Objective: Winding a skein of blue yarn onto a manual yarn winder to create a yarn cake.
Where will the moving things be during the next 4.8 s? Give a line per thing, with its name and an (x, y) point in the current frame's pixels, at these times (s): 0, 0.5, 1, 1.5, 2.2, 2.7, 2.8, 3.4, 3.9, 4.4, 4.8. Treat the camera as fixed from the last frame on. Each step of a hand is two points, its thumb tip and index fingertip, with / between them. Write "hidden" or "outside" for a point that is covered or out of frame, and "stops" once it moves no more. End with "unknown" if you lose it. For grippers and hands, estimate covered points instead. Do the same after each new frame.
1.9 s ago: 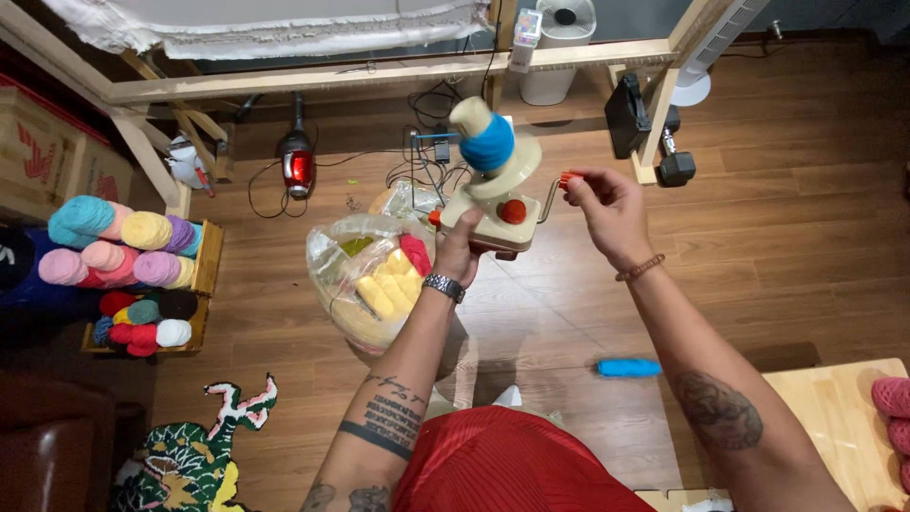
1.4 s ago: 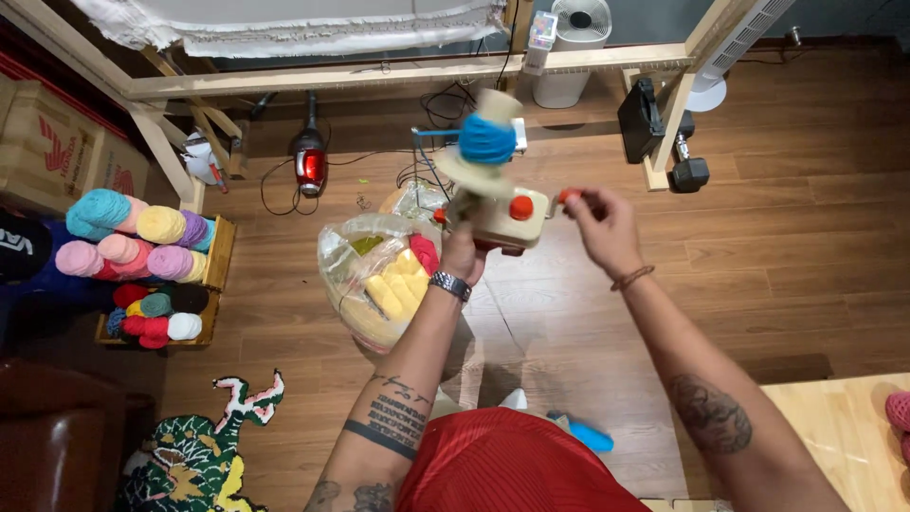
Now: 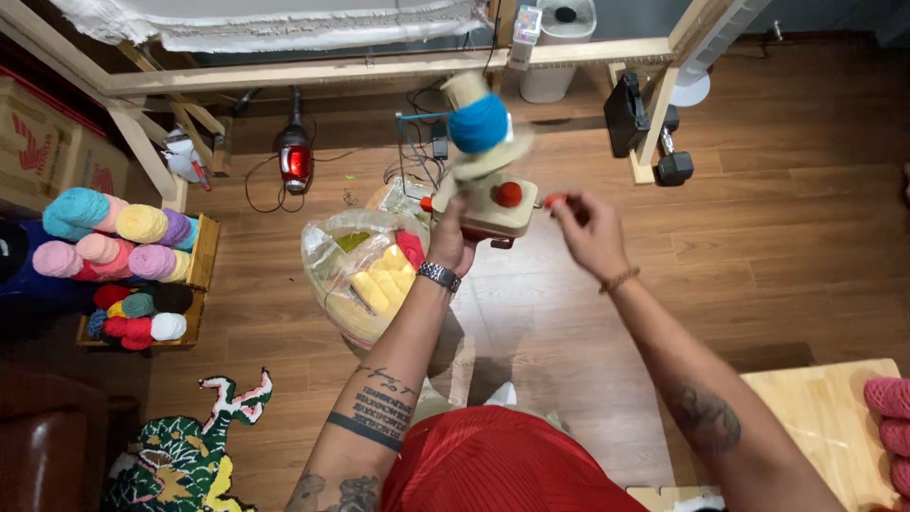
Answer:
cream and red manual yarn winder with blue yarn: (483, 175) (473, 172) (477, 174) (483, 190) (477, 189) (480, 190) (484, 193) (489, 188) (475, 176) (485, 195) (489, 185)
small blue yarn skein: hidden hidden hidden (534, 391) (488, 270) (482, 271) (480, 272) (473, 274) (471, 269) (471, 277) (459, 313)
left hand: (463, 195)/(475, 180) (455, 188)/(458, 170) (455, 195)/(456, 179) (463, 209)/(462, 192) (465, 205)/(467, 191) (465, 210)/(466, 194) (468, 211)/(469, 195) (468, 205)/(472, 190) (458, 197)/(460, 181) (467, 216)/(467, 203) (473, 207)/(473, 192)
right hand: (553, 206)/(552, 199) (529, 239)/(526, 231) (544, 216)/(541, 205) (553, 195)/(552, 186) (554, 198)/(551, 188) (551, 210)/(546, 205) (561, 195)/(557, 189) (552, 212)/(548, 207) (532, 245)/(529, 237) (552, 224)/(548, 218) (550, 217)/(546, 213)

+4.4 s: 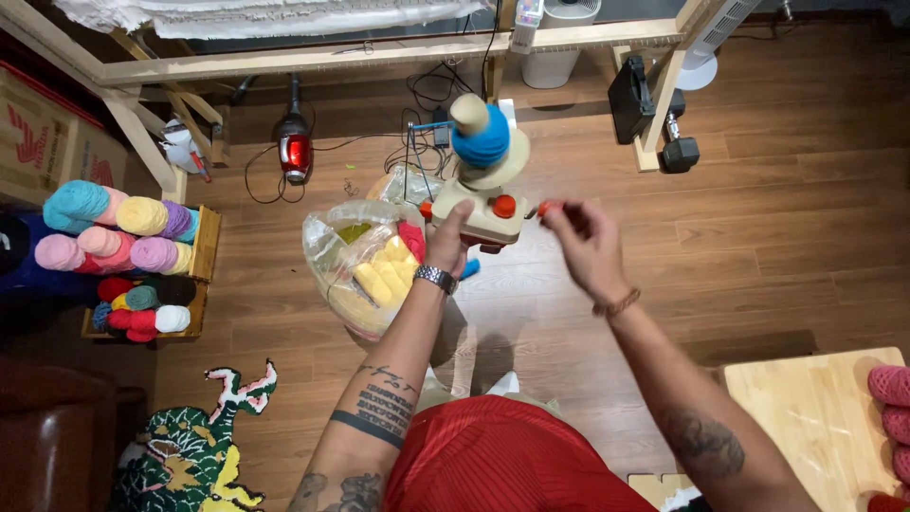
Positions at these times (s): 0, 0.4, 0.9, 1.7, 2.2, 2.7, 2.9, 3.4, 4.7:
cream and red manual yarn winder with blue yarn: (483, 185) (487, 175) (469, 155) (474, 159) (474, 159) (466, 160) (458, 159) (463, 169) (465, 166)
small blue yarn skein: (469, 269) (457, 304) (467, 295) (479, 343) (435, 359) (469, 325) (513, 315) (591, 350) (445, 332)
left hand: (465, 207)/(465, 193) (471, 198)/(471, 181) (452, 179)/(455, 161) (455, 182)/(458, 163) (458, 181)/(458, 164) (450, 183)/(450, 164) (444, 181)/(445, 161) (450, 190)/(450, 175) (450, 189)/(452, 178)
right hand: (551, 215)/(548, 208) (550, 207)/(545, 203) (530, 228)/(525, 219) (541, 195)/(537, 189) (530, 234)/(526, 225) (538, 208)/(533, 195) (526, 228)/(521, 218) (531, 227)/(527, 218) (535, 215)/(534, 202)

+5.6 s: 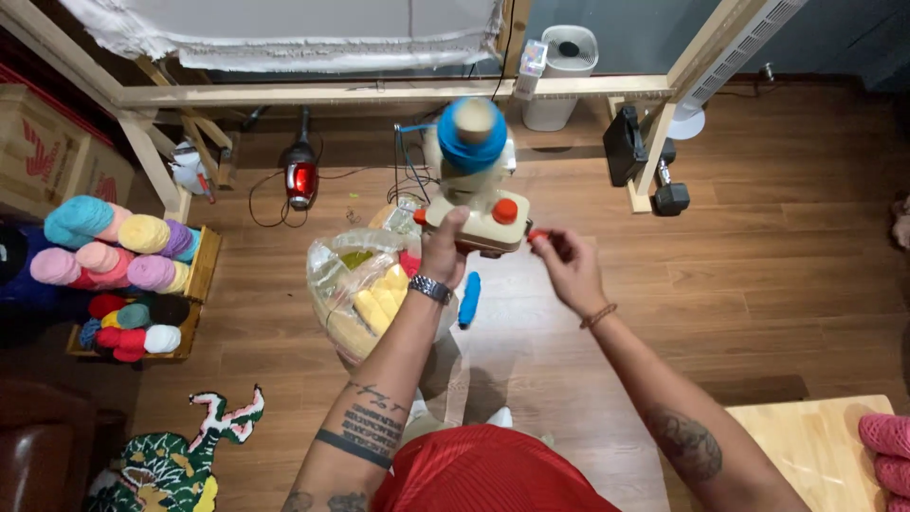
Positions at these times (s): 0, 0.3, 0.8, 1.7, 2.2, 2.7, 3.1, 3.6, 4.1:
cream and red manual yarn winder with blue yarn: (475, 192) (485, 198) (485, 191) (483, 201) (485, 207) (481, 197) (481, 198) (473, 213) (465, 206)
small blue yarn skein: (469, 299) (466, 295) (460, 321) (469, 318) (465, 329) (460, 340) (456, 350) (488, 385) (451, 351)
left hand: (457, 210)/(462, 193) (473, 211)/(474, 198) (471, 206)/(470, 190) (474, 218)/(473, 210) (476, 224)/(477, 213) (469, 215)/(472, 204) (468, 219)/(465, 202) (459, 230)/(460, 212) (453, 226)/(455, 212)
right hand: (537, 238)/(535, 230) (558, 203)/(559, 192) (551, 206)/(549, 198) (560, 216)/(560, 208) (558, 211)/(556, 205) (539, 241)/(537, 239) (553, 221)/(552, 216) (545, 213)/(545, 209) (519, 273)/(521, 263)

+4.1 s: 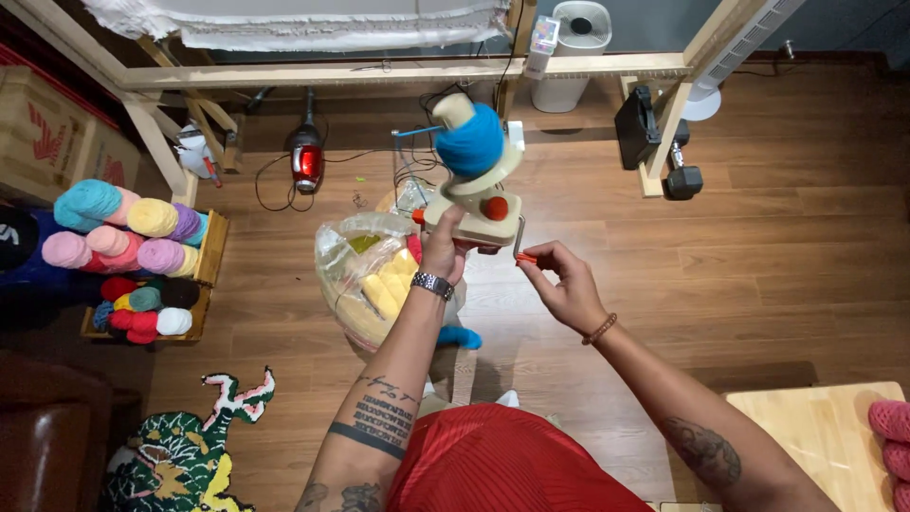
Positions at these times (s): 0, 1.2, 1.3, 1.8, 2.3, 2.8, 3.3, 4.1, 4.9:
cream and red manual yarn winder with blue yarn: (473, 189) (471, 191) (473, 184) (484, 195) (460, 183) (461, 188) (475, 201) (489, 199) (484, 207)
small blue yarn skein: (459, 337) (510, 262) (509, 257) hidden hidden hidden (477, 356) (470, 391) (469, 391)
left hand: (460, 210)/(463, 195) (459, 207)/(455, 187) (457, 205)/(453, 185) (470, 216)/(471, 199) (448, 205)/(450, 185) (448, 208)/(442, 191) (462, 219)/(460, 200) (476, 215)/(476, 203) (472, 220)/(475, 210)
right hand: (529, 259)/(531, 248) (547, 193)/(550, 187) (540, 220)/(542, 213) (559, 194)/(559, 191) (531, 231)/(531, 227) (533, 236)/(528, 227) (546, 213)/(543, 210) (567, 201)/(564, 196) (566, 216)/(564, 207)

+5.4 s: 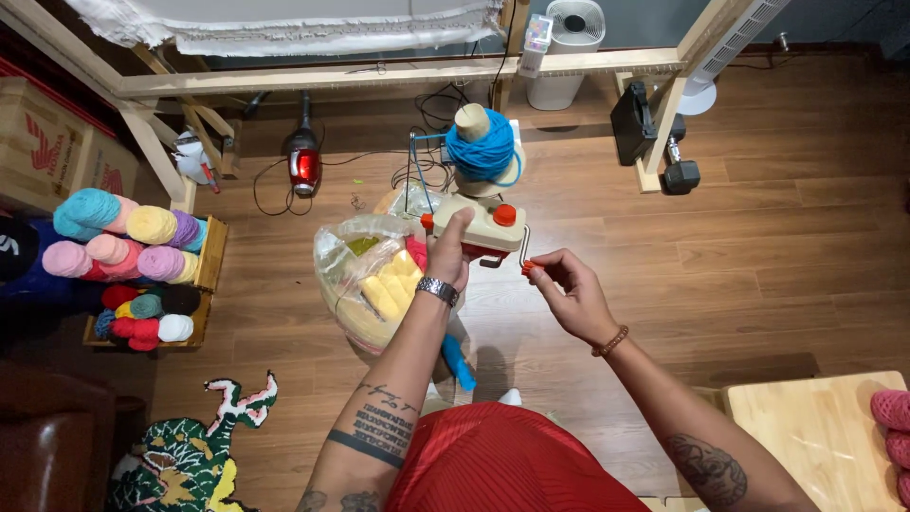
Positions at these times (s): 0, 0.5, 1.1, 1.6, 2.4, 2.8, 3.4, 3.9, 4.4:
cream and red manual yarn winder with blue yarn: (479, 199) (495, 208) (482, 192) (484, 202) (486, 199) (481, 191) (465, 185) (479, 198) (482, 196)
small blue yarn skein: (458, 363) (501, 350) (548, 327) (540, 312) (457, 335) (452, 338) (491, 361) (500, 317) hidden
left hand: (466, 213)/(464, 204) (482, 222)/(484, 217) (469, 209)/(471, 199) (475, 213)/(475, 202) (470, 212)/(471, 198) (467, 211)/(470, 195) (455, 200)/(455, 184) (465, 215)/(468, 202) (465, 216)/(471, 205)
right hand: (535, 274)/(534, 268) (557, 246)/(555, 243) (544, 265)/(543, 257) (568, 211)/(567, 205) (564, 224)/(564, 217) (547, 230)/(545, 224) (531, 247)/(530, 237) (556, 215)/(557, 204) (542, 239)/(541, 234)

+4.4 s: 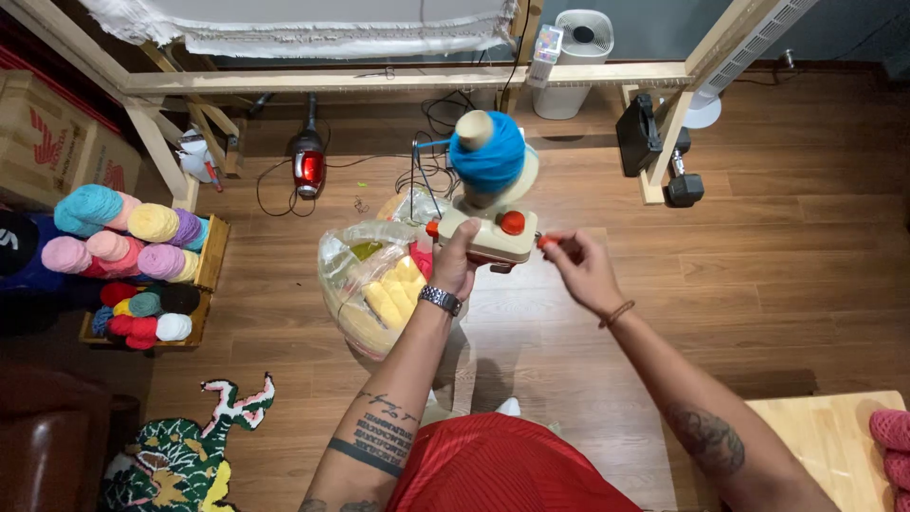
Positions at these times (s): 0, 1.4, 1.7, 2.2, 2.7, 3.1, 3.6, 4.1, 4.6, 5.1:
cream and red manual yarn winder with blue yarn: (488, 203) (492, 201) (496, 199) (497, 185) (498, 190) (500, 202) (537, 223) (539, 229) (539, 241) (540, 236)
left hand: (471, 223)/(476, 211) (485, 219)/(485, 204) (490, 210)/(487, 203) (479, 182)/(492, 191) (467, 185)/(504, 195) (467, 192)/(503, 204) (522, 215)/(492, 214) (538, 236)/(486, 225) (548, 253)/(493, 233) (538, 244)/(487, 230)
right hand: (547, 248)/(546, 243) (565, 213)/(563, 208) (569, 203)/(568, 197) (577, 200)/(576, 194) (578, 216)/(580, 200) (559, 248)/(566, 233) (552, 221)/(554, 207) (551, 234)/(552, 226) (556, 219)/(566, 206) (555, 229)/(564, 217)

